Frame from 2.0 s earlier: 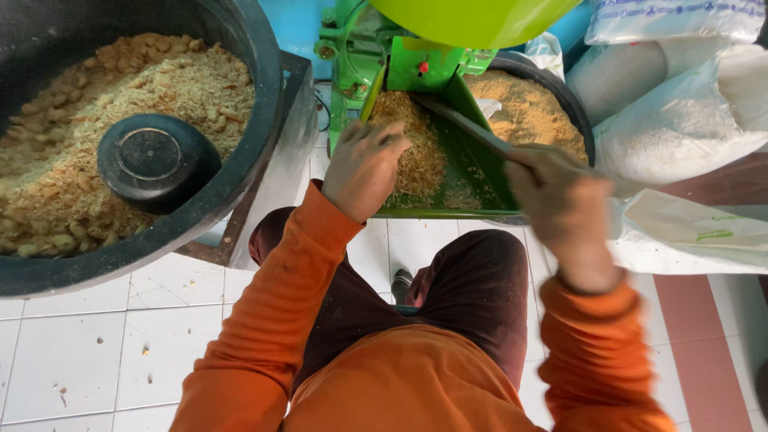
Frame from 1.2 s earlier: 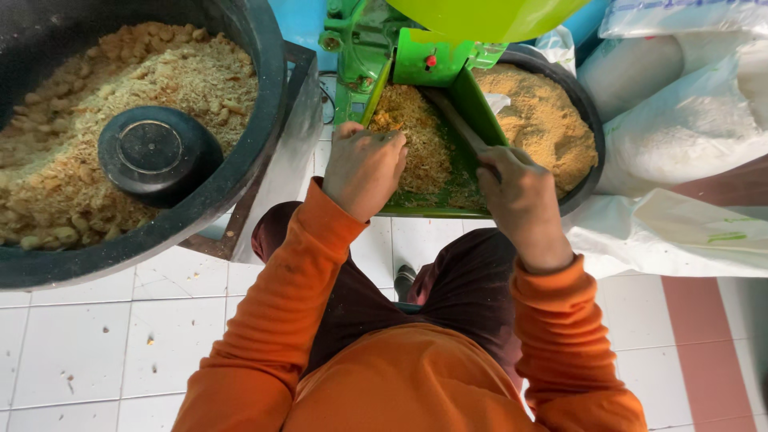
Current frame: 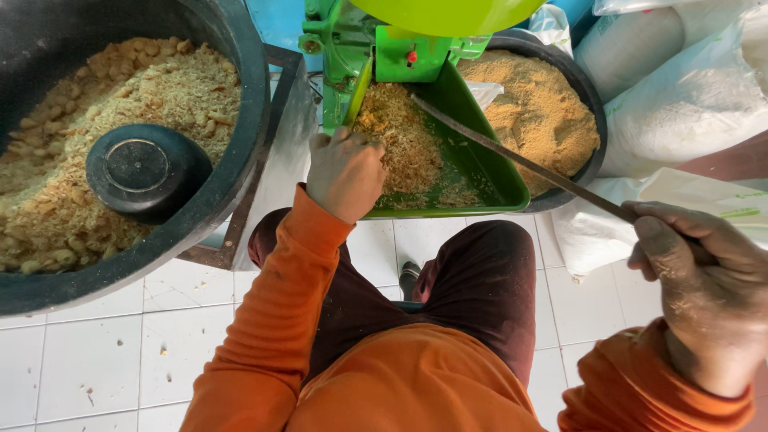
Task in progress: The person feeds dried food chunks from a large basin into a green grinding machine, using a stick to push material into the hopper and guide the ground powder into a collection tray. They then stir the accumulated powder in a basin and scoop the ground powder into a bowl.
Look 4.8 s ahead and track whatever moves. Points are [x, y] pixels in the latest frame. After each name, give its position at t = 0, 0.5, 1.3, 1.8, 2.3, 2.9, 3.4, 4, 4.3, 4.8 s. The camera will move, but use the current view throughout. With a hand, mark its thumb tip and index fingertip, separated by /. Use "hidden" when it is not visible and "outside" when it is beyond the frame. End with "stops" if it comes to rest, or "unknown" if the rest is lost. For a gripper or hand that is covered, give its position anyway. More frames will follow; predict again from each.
long wooden spatula: [540, 172] [501, 184] [510, 151] [537, 165] [653, 181] [511, 139] [507, 133] [501, 126] [498, 123] [510, 128]
clear plastic bag sleeve: [484, 94] [484, 94] [484, 94] [484, 94] [484, 94] [475, 108] [463, 118] [462, 122] [462, 125] [464, 130]
left hand: [379, 167]/[376, 160] [374, 176]/[373, 169] [387, 157]/[385, 142] [388, 164]/[384, 150] [475, 156]/[480, 138] [495, 91]/[501, 88] [475, 109]/[494, 108] [477, 115]/[490, 117] [477, 118]/[482, 120] [486, 120]/[484, 120]
right hand: [643, 222]/[644, 209] [574, 233]/[574, 217] [604, 235]/[599, 232] [639, 252]/[632, 245] [701, 247]/[700, 248] [551, 142]/[544, 145] [476, 104]/[471, 98] [484, 112]/[476, 114] [502, 120]/[497, 125] [497, 107]/[490, 111]

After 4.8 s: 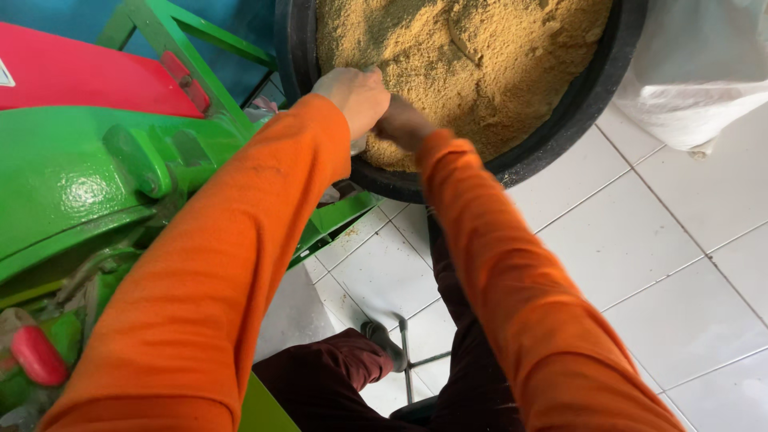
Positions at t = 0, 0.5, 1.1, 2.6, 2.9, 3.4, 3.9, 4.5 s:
long wooden spatula: [407, 94] [429, 92] [401, 106] [499, 104] [495, 119] [453, 151] [462, 112] hidden
clear plastic bag sleeve: [354, 138] [350, 143] [360, 143] [328, 123] stops
left hand: [364, 110]/[365, 105] [361, 110]/[361, 104] [360, 107]/[363, 98] [301, 162]/[299, 143] [310, 152]/[312, 130] [354, 128]/[348, 128] [378, 34]/[350, 46] outside
right hand: [356, 94]/[356, 98] [468, 62]/[463, 69] [406, 83]/[405, 84] [564, 142]/[551, 122] [574, 140]/[554, 124] [497, 157]/[489, 147] [477, 106]/[471, 99] [448, 40]/[458, 29]

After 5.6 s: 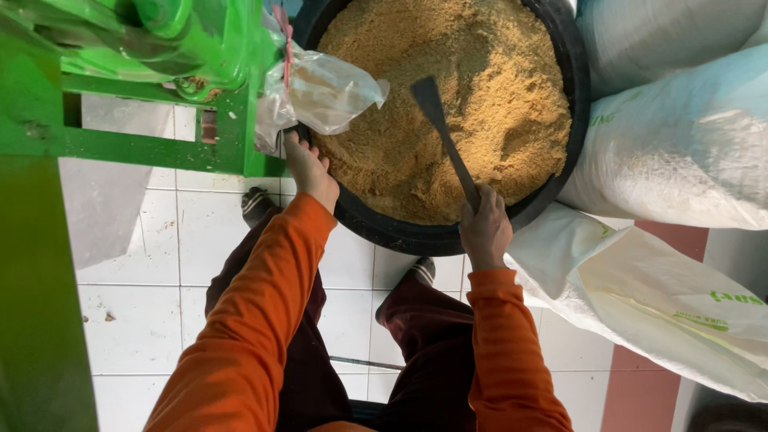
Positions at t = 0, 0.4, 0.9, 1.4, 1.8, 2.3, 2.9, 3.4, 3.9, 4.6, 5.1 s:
long wooden spatula: [450, 146] [433, 161] [394, 130] hidden hidden hidden hidden [372, 118] hidden hidden [396, 142]
left hand: [292, 133]/[293, 131] [272, 115]/[283, 104] [295, 118]/[308, 114] [296, 137]/[299, 131] [293, 135]/[300, 127] [320, 147]/[317, 135] [306, 148]/[300, 137] [309, 141]/[300, 130] [331, 146]/[322, 136] [321, 146]/[310, 147] [306, 149]/[305, 147]
right hand: [467, 201]/[481, 186] [462, 216]/[478, 202] [427, 141]/[425, 150] [349, 84]/[341, 66] [304, 77]/[296, 64] [348, 93]/[338, 82] [273, 58]/[262, 43] [382, 115]/[376, 107] [307, 80]/[299, 76] [277, 66]/[263, 55] [446, 156]/[439, 151]

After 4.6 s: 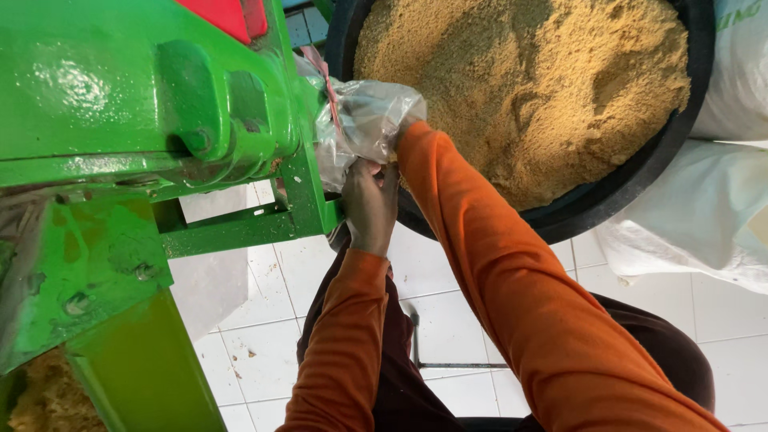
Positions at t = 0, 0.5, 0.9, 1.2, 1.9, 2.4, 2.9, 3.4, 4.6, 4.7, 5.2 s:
long wooden spatula: hidden [467, 133] [414, 128] [496, 139] [439, 160] [476, 114] [543, 87] [547, 112] [459, 201] [458, 194] [467, 206]
left hand: [390, 165]/[380, 169] [376, 172]/[375, 170] [377, 172]/[377, 169] [392, 164]/[372, 167] [396, 161]/[369, 151] [387, 162]/[378, 149] [396, 148]/[383, 149] [443, 130]/[454, 135] [383, 152]/[374, 155] [385, 153]/[373, 157] [390, 164]/[370, 123]
right hand: [329, 103]/[313, 96] [532, 132]/[520, 127] [416, 125]/[405, 125] [568, 157]/[556, 151] [472, 169]/[478, 163] [495, 126]/[506, 115] [554, 111]/[569, 122] [568, 173]/[570, 171] [495, 220]/[489, 202] [493, 209]/[482, 192] [506, 233]/[502, 214]

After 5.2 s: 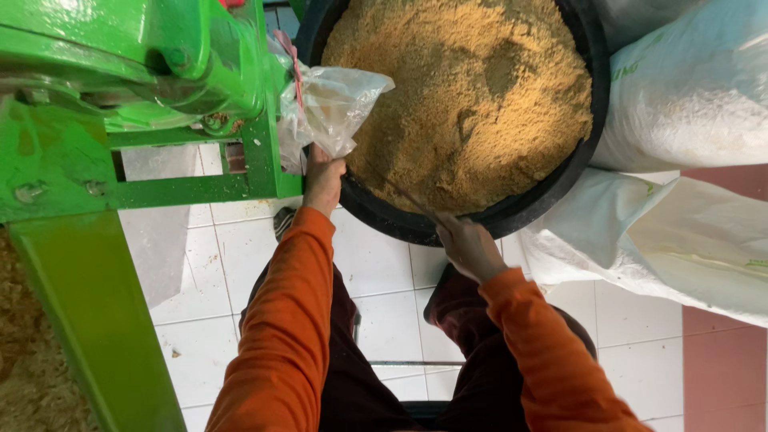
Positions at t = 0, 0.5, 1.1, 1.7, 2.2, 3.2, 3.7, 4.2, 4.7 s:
long wooden spatula: [410, 202] [431, 198] [431, 186] [467, 111] [464, 110] [517, 120] [510, 123] outside outside
left hand: [344, 156]/[329, 118] [291, 116]/[301, 94] [302, 121]/[312, 108] [392, 133]/[427, 136] [424, 171]/[417, 161] unknown
right hand: [442, 227]/[440, 212] [462, 234]/[461, 220] [454, 219]/[455, 204] [464, 196]/[475, 169] [470, 192]/[484, 170] [501, 199]/[514, 182] [482, 217]/[498, 195] outside outside

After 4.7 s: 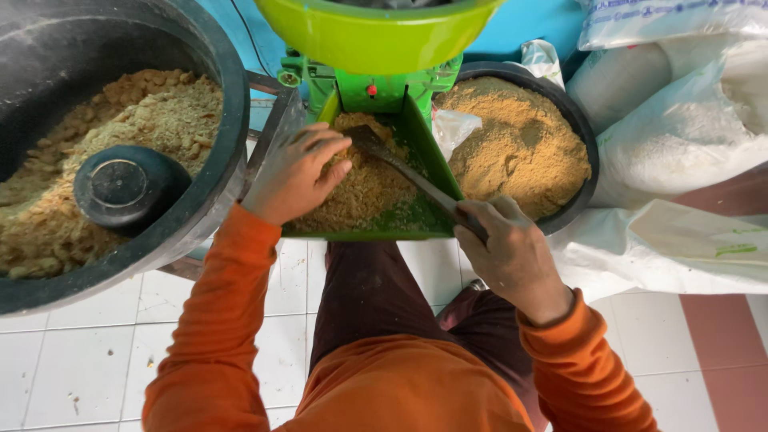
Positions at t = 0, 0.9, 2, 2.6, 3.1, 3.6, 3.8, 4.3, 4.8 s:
long wooden spatula: [414, 178] [429, 183] [393, 178] [385, 183] [376, 163] [437, 197] [397, 167] [376, 165] [427, 202]
left hand: [349, 162]/[347, 137] [330, 161]/[336, 145] [338, 175]/[341, 161] [345, 188]/[345, 175] [343, 188]/[343, 180] [345, 192]/[344, 187] [345, 190]/[342, 187] [347, 187]/[345, 182] [324, 202]/[324, 194]
right hand: [462, 228]/[465, 201] [485, 240]/[493, 221] [408, 205]/[430, 202] [399, 209]/[419, 210] [384, 210]/[397, 207] [476, 234]/[494, 233] [411, 205]/[422, 199] [413, 208]/[422, 202] [479, 240]/[497, 241]

